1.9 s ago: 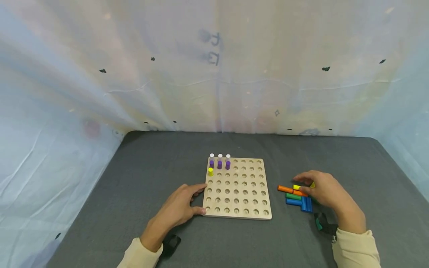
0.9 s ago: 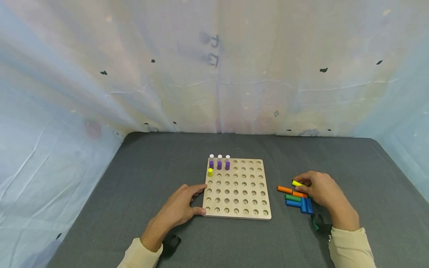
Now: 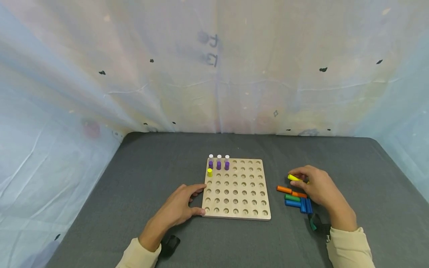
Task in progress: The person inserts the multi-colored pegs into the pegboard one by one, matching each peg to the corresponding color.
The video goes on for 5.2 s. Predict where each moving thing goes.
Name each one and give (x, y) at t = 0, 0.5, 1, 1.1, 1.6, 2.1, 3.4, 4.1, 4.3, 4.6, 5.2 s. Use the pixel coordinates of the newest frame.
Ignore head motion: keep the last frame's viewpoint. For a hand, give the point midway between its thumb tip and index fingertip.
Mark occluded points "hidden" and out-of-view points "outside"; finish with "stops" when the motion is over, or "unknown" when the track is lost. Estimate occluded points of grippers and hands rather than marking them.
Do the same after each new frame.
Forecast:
yellow peg: (294, 178) (295, 175) (295, 174) (295, 174) (295, 173) (295, 171) (229, 176) (218, 170) stops
right hand: (287, 180) (289, 177) (291, 177) (291, 177) (290, 176) (290, 174) (224, 179) (213, 172) stops

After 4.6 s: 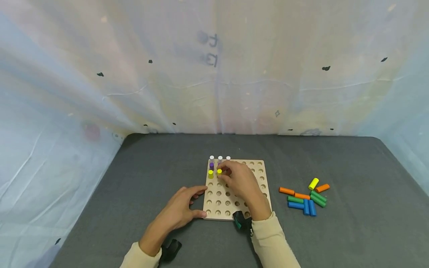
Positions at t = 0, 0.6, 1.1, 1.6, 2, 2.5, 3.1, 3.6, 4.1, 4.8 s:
yellow peg: (314, 184) (314, 184) (314, 184) (314, 184) (314, 184) (314, 184) (312, 184) (308, 183) (307, 183) (305, 174)
right hand: (215, 174) (215, 176) (218, 178) (263, 180) (294, 174) (306, 178) (307, 183) (302, 185) (301, 185) (301, 177)

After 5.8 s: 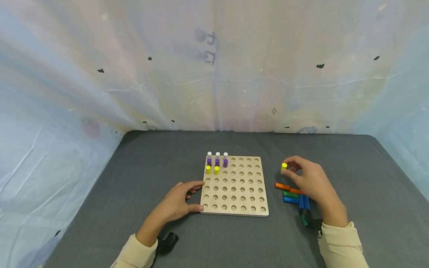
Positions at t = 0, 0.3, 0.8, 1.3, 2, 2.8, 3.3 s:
yellow peg: (284, 167) (277, 167) (249, 167) (226, 168) stops
right hand: (281, 169) (273, 170) (245, 171) (222, 170) (221, 170) (221, 171) (228, 169)

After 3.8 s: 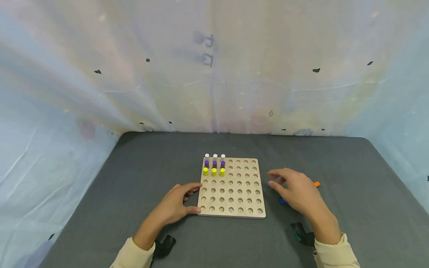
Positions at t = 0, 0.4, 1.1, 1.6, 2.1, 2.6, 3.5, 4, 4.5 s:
orange peg: hidden (276, 187) (279, 188) (279, 188) (279, 187) (278, 187) (271, 179) stops

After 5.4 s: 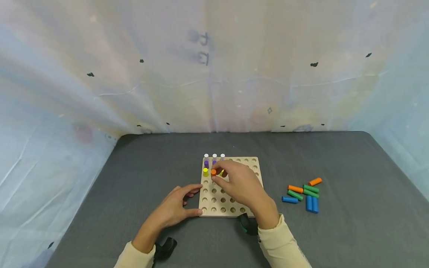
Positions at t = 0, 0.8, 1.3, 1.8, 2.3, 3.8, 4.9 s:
orange peg: (214, 173) (205, 179) stops
right hand: (210, 178) (201, 182) (201, 183) (210, 179) (263, 178) (311, 185) (311, 181)

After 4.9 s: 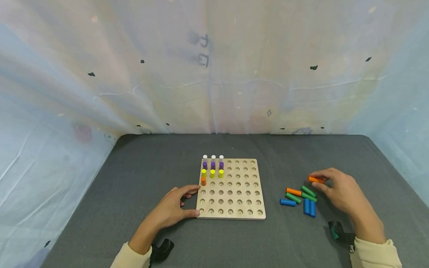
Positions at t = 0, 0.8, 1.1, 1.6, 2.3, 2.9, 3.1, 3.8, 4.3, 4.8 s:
orange peg: (316, 180) (319, 174) (316, 172) (310, 174) (241, 178) (212, 180) stops
right hand: (309, 184) (313, 176) (311, 174) (306, 178) (237, 182) (207, 183) (208, 182) (208, 183) (209, 184) (247, 188)

